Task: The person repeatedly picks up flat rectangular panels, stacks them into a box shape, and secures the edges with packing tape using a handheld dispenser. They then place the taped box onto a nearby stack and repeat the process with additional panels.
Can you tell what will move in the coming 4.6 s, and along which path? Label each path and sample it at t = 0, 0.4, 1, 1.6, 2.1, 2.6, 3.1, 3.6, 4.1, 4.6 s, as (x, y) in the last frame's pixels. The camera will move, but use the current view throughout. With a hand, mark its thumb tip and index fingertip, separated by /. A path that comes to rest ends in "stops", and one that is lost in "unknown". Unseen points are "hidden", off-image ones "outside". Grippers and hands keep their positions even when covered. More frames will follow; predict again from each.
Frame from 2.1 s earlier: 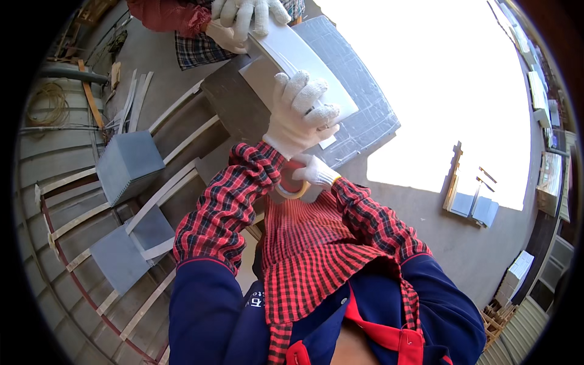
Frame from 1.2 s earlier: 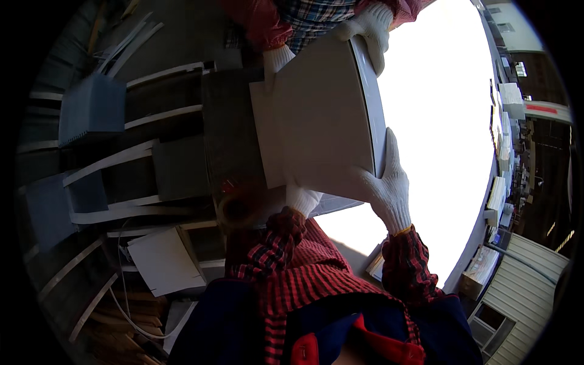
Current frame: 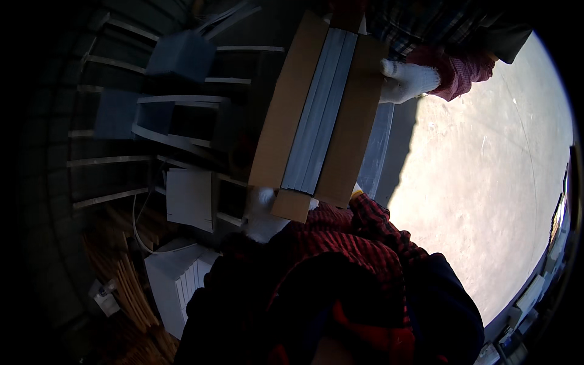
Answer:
white cardboard box: (319, 114) (325, 114) (322, 107) (315, 105) (306, 110) (315, 134) (306, 141) (300, 114) (306, 102) (289, 106)
red tape dispenser: (243, 155) (243, 155) (243, 155) (243, 155) (243, 155) (243, 155) (243, 155) (243, 155) (246, 170) (236, 209)
left hand: (287, 190)/(289, 179) (309, 180)/(300, 168) (296, 168)/(309, 154) (320, 114)/(301, 70) (291, 86)/(303, 75) (310, 123)/(327, 121) (310, 131)/(333, 143) (308, 131)/(326, 137) (311, 142)/(326, 149) (305, 131)/(330, 138)
right hand: (319, 170)/(317, 162) (336, 179)/(331, 176) (318, 170)/(319, 158) (312, 145)/(334, 113) (290, 146)/(302, 109) (289, 177)/(338, 167) (286, 171)/(308, 156) (249, 173)/(276, 155) (254, 170)/(264, 156) (252, 226)/(300, 205)

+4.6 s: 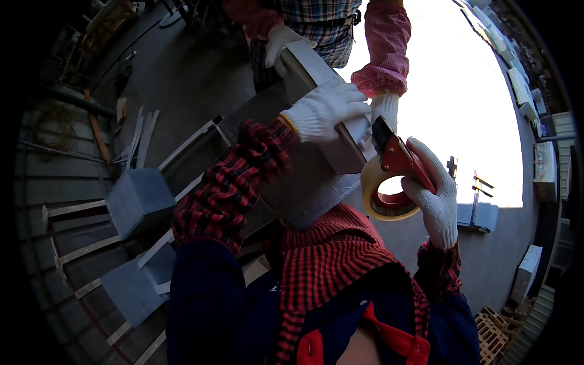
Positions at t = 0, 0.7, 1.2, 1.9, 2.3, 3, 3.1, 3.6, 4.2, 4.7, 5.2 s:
white cardboard box: (324, 109) (324, 105) (327, 102) (317, 108) (317, 108) (330, 117) (327, 119) (335, 128) (329, 105) stops
red tape dispenser: (394, 178) (387, 152) (372, 108) (354, 80) (353, 83) (361, 102) (360, 103) (363, 107) (368, 109) (374, 110) (389, 135)
left hand: (342, 121)/(367, 106) (286, 73)/(313, 57) (291, 72)/(311, 63) (314, 41)/(336, 53) (317, 45)/(340, 57) (342, 96)/(320, 64) (341, 96)/(318, 60) (343, 87)/(325, 53) (315, 76)/(355, 109) (329, 88)/(333, 98) (289, 39)/(288, 49)
right hand: (403, 185)/(408, 145) (399, 166)/(404, 132) (386, 118)/(392, 85) (381, 91)/(381, 55) (381, 96)/(382, 60) (386, 102)/(384, 79) (384, 101)/(382, 82) (386, 107)/(384, 87) (397, 117)/(397, 78) (400, 126)/(403, 84) (414, 172)/(411, 125)

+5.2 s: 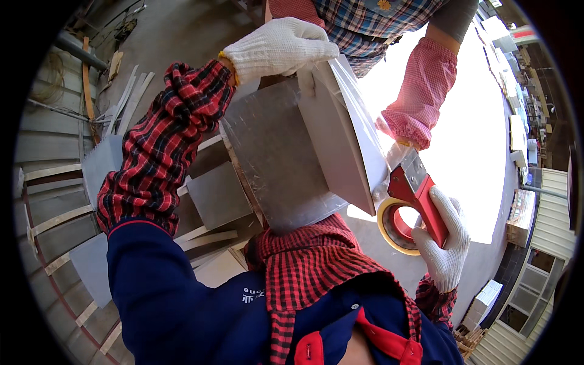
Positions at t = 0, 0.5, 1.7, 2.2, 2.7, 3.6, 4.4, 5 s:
white cardboard box: (342, 132) (342, 132) (342, 132) (342, 132) (320, 135) (316, 139) (310, 130) (315, 128)
red tape dispenser: (411, 205) (378, 154) (376, 164) (387, 188) (368, 287) (347, 232) (260, 203) (269, 196)
left hand: (332, 52)/(324, 61) (320, 49)/(301, 51) (276, 143)/(287, 142) (322, 121)/(349, 93) (318, 146)/(364, 148) (340, 192)/(362, 168) (327, 175)/(358, 180) (340, 176)/(371, 169)
right hand: (415, 234)/(427, 190) (375, 182)/(388, 141) (372, 179)/(384, 142) (386, 189)/(397, 158) (361, 289)/(375, 270) (345, 242)/(352, 223) (267, 199)/(265, 181) (318, 185)/(349, 174)

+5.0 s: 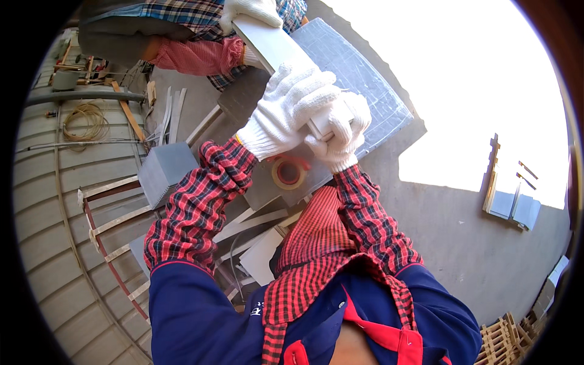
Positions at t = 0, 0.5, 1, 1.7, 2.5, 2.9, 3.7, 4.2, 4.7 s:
white cardboard box: (292, 78) (314, 62) (361, 75) (337, 95) (411, 87) (419, 70) (476, 116) (549, 196) (510, 303)
left hand: (316, 113)/(337, 89) (334, 109)/(304, 75) (320, 104)/(309, 111) (314, 109)/(317, 122) (394, 105)/(386, 117) (419, 91)/(413, 107) (500, 174)/(484, 172) (559, 251)/(544, 244) (499, 337)/(496, 324)
right hand: (302, 131)/(322, 107) (333, 101)/(356, 52) (399, 64)/(407, 43) (394, 68)/(390, 75) (447, 79)/(446, 88) (440, 66)/(442, 76) (493, 84)/(487, 91) (565, 155)/(550, 147) (540, 278)/(535, 256)

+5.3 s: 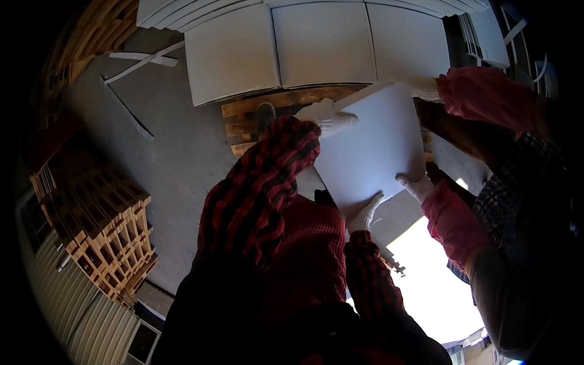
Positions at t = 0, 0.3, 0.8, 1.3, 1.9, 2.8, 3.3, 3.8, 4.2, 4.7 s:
white cardboard box: (370, 146) (343, 89) (326, 78) (319, 61) (314, 42) (304, 24) stops
left hand: (354, 122)/(329, 111) (341, 58)/(325, 47) (282, 27)/(277, 17) (251, 36)/(244, 24) (252, 36)/(246, 23) (343, 210)/(343, 195) (274, 222)/(270, 220) (372, 208)/(367, 201) (446, 223)/(444, 216) (485, 162)/(478, 155)
right hand: (384, 193)/(367, 185) (345, 130)/(333, 126) (333, 114)/(326, 114) (319, 92)/(314, 93) (302, 75)/(304, 81) (371, 219)/(368, 217) (371, 242)/(371, 237) (408, 259)/(405, 256) (440, 236)/(437, 229) (468, 221)/(464, 217)

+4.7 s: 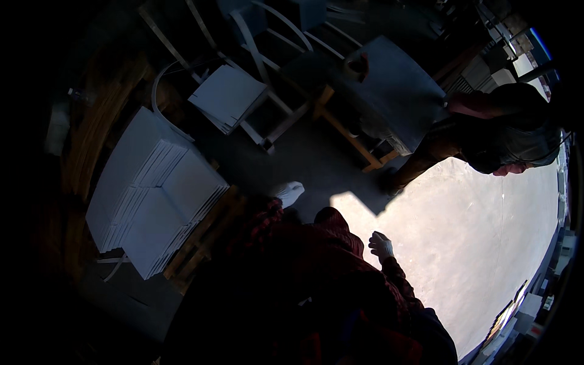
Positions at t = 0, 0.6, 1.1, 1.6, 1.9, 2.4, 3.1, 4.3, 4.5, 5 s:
gray square stone panel: hidden outside outside outside outside outside outside (269, 33) (286, 60) (290, 107)
left hand: (304, 190)/(302, 189) (263, 133)/(261, 136) (277, 83)/(274, 88) (287, 90)/(283, 97) (272, 82)/(271, 87) outside outside outside (245, 44)/(248, 55) (269, 79)/(270, 92)
right hand: (372, 234)/(370, 234) (346, 143)/(344, 141) (326, 99)/(327, 99) (325, 95)/(325, 100) (314, 91)/(316, 97) (260, 16)/(266, 12) outside (272, 15)/(279, 19) (290, 42)/(295, 51) (318, 97)/(324, 107)

